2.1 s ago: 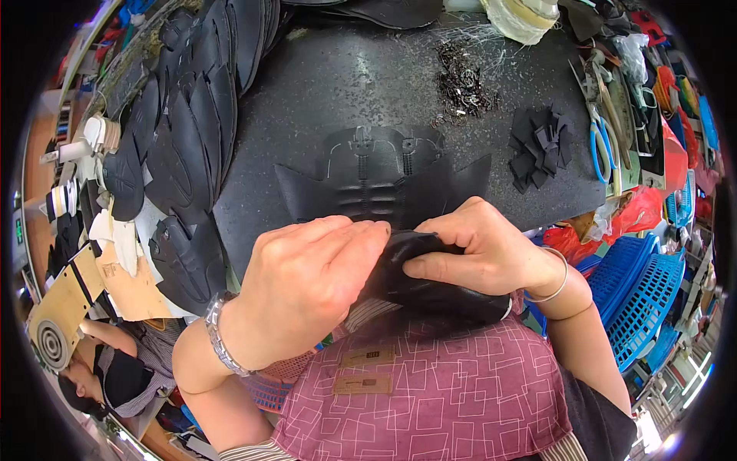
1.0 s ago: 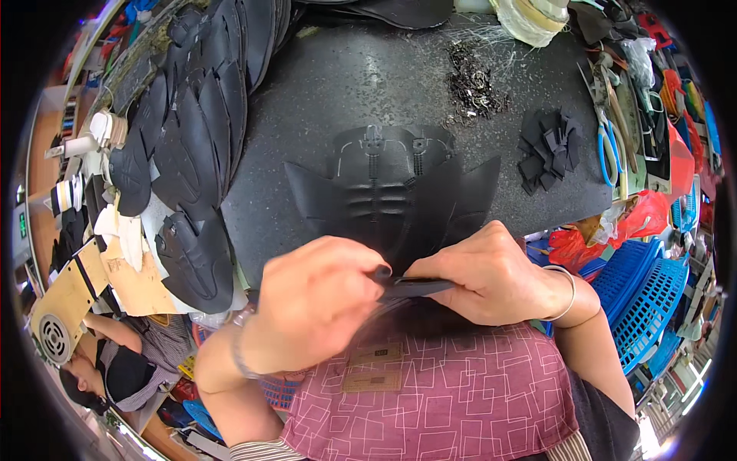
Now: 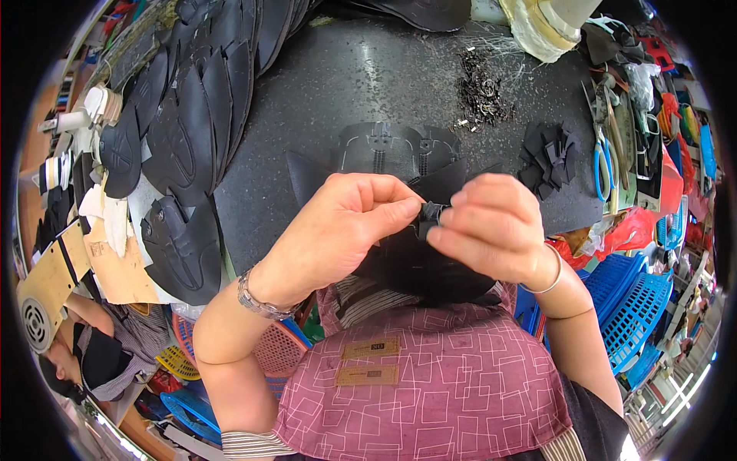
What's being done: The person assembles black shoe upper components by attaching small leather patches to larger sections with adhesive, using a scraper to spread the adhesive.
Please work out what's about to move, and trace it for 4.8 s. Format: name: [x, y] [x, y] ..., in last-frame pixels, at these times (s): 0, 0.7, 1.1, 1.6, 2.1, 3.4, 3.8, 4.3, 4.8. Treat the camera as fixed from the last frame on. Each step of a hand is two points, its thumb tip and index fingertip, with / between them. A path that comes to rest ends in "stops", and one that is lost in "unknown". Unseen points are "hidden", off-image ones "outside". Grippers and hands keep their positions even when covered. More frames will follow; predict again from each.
black leather shoe upper: [415, 263] [432, 254] [397, 230] [416, 232] [395, 209] [406, 249] [404, 245] [411, 261] [413, 258]
small black strip: [431, 217] [430, 200] hidden hidden hidden hidden hidden [403, 191] [410, 189]
small metal ornament: hidden hidden hidden hidden [439, 248] [404, 209] [409, 210] [408, 228] [414, 214]
left hand: [417, 206]/[422, 216] [419, 217]/[422, 214] [386, 171]/[386, 162] [408, 186]/[411, 177] [433, 256]/[428, 248] [377, 203]/[371, 187] [390, 208]/[386, 193] [405, 234]/[385, 190] [405, 221]/[386, 182]
right hand: [450, 235]/[441, 225] [440, 207]/[438, 151] [465, 128]/[465, 114] [459, 130]/[462, 121] [454, 259]/[455, 241] [415, 215]/[417, 207] [418, 220]/[421, 208] [416, 233]/[411, 210] [424, 214]/[418, 203]

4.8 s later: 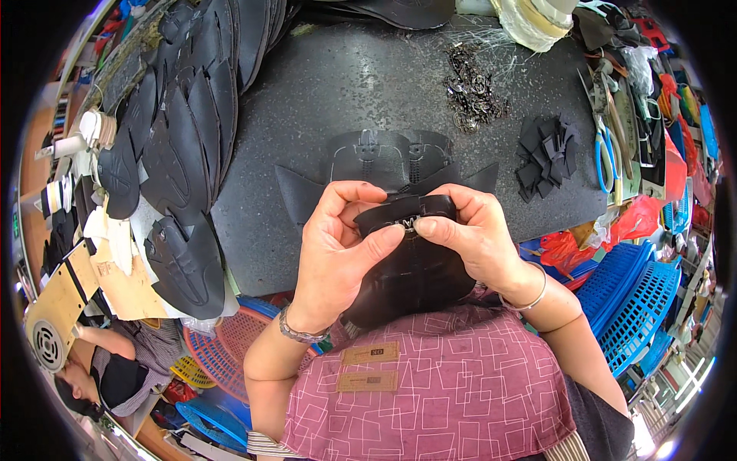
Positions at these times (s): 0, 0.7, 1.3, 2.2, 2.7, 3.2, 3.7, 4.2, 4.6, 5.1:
black leather shoe upper: [409, 271] [419, 275] [413, 281] [181, 265] stops
black leather shoe upper: [366, 171] [366, 171] [366, 171] [366, 171] [408, 226] [397, 259] [405, 258] [405, 252] [386, 280] [414, 329]
small black strip: [403, 199] [412, 198] [417, 210] hidden hidden hidden hidden hidden hidden hidden
small black strip: hidden hidden hidden [567, 150] [491, 214] [414, 220] [419, 219] [408, 216] hidden hidden
small metal ornament: [409, 225] [412, 230] [421, 242] hidden hidden hidden hidden hidden hidden hidden
left hand: [399, 234]/[378, 193] [413, 240]/[380, 189] [420, 251]/[396, 179] [187, 218]/[171, 203] [360, 190]/[350, 179] [386, 205]/[397, 200] [393, 206]/[400, 202] [393, 208]/[389, 206] [391, 234]/[388, 210] [371, 284]/[359, 273]
right hand: [418, 225]/[414, 212] [420, 236]/[422, 222] [425, 250]/[433, 228] [566, 154]/[575, 155] [494, 215]/[493, 202] [422, 206]/[421, 200] [425, 203]/[424, 198] [419, 198]/[421, 180] [413, 234]/[424, 218] [422, 275]/[430, 262]

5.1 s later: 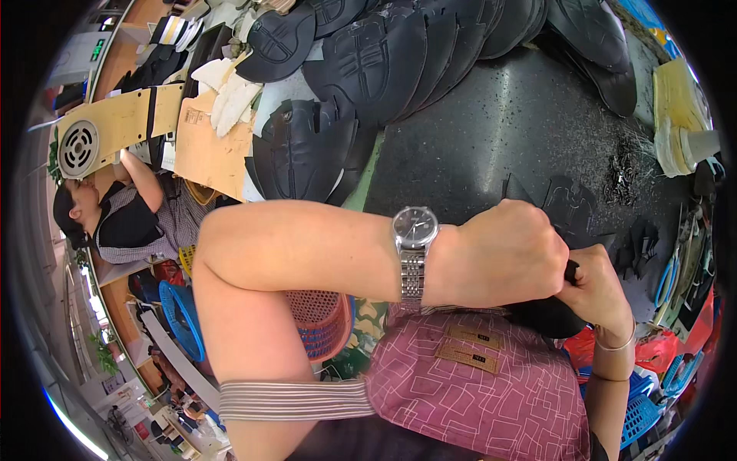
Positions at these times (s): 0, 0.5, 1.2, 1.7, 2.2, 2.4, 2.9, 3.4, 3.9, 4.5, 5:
black leather shoe upper: [550, 313] [558, 317] [555, 328] [556, 327] [543, 297] [536, 299] [532, 319] [533, 300] [535, 290] [543, 277] [544, 269]
left hand: [522, 267]/[521, 253] [534, 269]/[551, 241] [529, 282]/[545, 247] [534, 271]/[550, 244] [524, 243]/[536, 236] [531, 240]/[550, 225] [533, 263]/[535, 257] [524, 262]/[539, 256] [555, 231]/[556, 225] [564, 231]/[564, 230] [560, 217]/[558, 215]
right hand: [545, 283]/[554, 276] [552, 268]/[556, 256] [552, 278]/[551, 262] [554, 272]/[553, 253] [538, 270]/[541, 260] [533, 263]/[538, 258] [540, 279]/[547, 279] [539, 278]/[544, 268] [545, 272]/[541, 254] [573, 243]/[582, 235] [600, 217]/[601, 203]

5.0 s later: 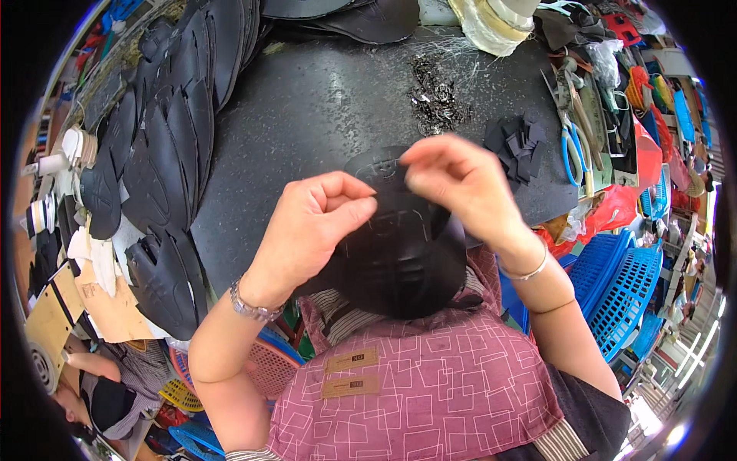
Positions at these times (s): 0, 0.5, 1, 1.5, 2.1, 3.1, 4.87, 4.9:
black leather shoe upper: [397, 259] [392, 246] [392, 246] [392, 246] [392, 246] [391, 264] [394, 274] [394, 275]
small metal ornament: hidden [441, 126] [433, 128] [415, 304] [414, 277] [392, 232] [385, 231] [384, 233]
left hand: [370, 205]/[373, 202] [354, 171]/[354, 155] [423, 129]/[418, 127] [421, 306]/[425, 293] [399, 263]/[386, 242] [373, 220]/[364, 208] [389, 240]/[375, 212] [386, 245]/[374, 221]
right hand: [423, 170]/[418, 152] [446, 132]/[448, 123] [444, 139]/[447, 132] [430, 298]/[430, 289] [423, 274]/[423, 264] [398, 234]/[416, 210] [398, 236]/[405, 221] [398, 243]/[404, 225]

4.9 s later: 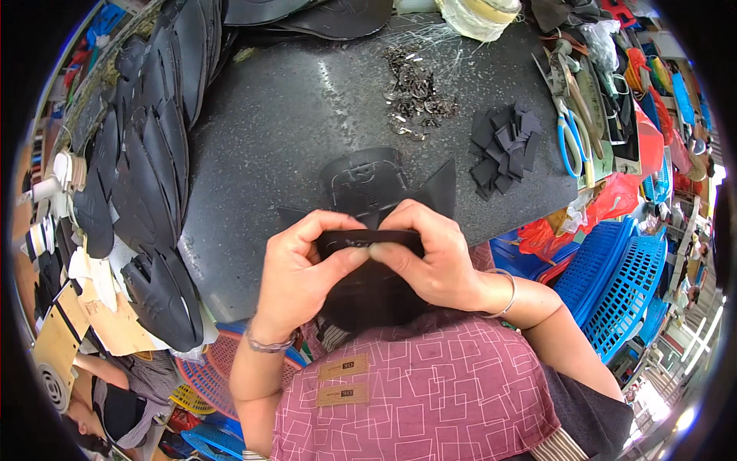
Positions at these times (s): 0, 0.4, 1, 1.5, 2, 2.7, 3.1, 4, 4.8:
black leather shoe upper: [371, 288] [167, 283] [166, 291] stops
black leather shoe upper: [366, 190] [366, 190] [387, 240] [372, 257] [373, 256] [367, 274] [367, 300] [377, 308] [373, 322]
small black strip: hidden [535, 142] [481, 182] [387, 212] [385, 212] hidden hidden hidden hidden
left hand: [363, 255]/[350, 231] [123, 273]/[105, 254] [361, 200]/[352, 172] [363, 211]/[373, 202] [369, 211]/[377, 206] [350, 255]/[345, 241] [305, 300]/[312, 279] [329, 267]/[344, 244] [317, 299]/[337, 273]
right hand: [375, 253]/[381, 235] [539, 145]/[548, 143] [488, 188]/[494, 177] [394, 200]/[394, 195] [392, 200]/[391, 198] [373, 253]/[380, 224] [372, 287]/[388, 278] [371, 280]/[378, 264] [365, 305]/[380, 290]

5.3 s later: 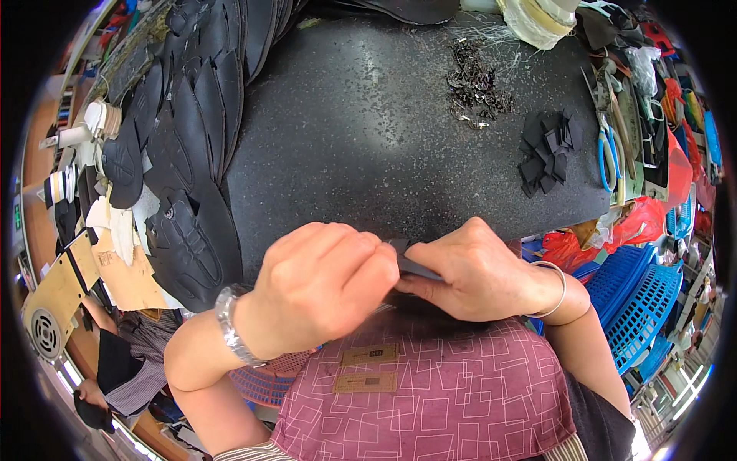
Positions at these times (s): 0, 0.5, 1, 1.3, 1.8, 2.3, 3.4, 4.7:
black leather shoe upper: [420, 294] [432, 288] [415, 261] [407, 265] [416, 255] [415, 254] [419, 244] [408, 236]
small black strip: [395, 248] [404, 235] [412, 223] [417, 216] [414, 199] [406, 193] hidden hidden
small metal ornament: hidden hidden hidden hidden hidden hidden [441, 201] [415, 209]
left hand: [375, 272]/[378, 257] [379, 255]/[388, 257] [399, 211]/[406, 196] [402, 206]/[411, 210] [399, 209]/[410, 206] [402, 204]/[407, 200] [396, 207]/[397, 187] [381, 203]/[378, 164]
right hand: [405, 286]/[432, 277] [419, 270]/[414, 254] [426, 220]/[424, 194] [437, 228]/[430, 226] [426, 198]/[434, 130] [422, 194]/[426, 148] [452, 202]/[462, 193] [424, 212]/[425, 202]

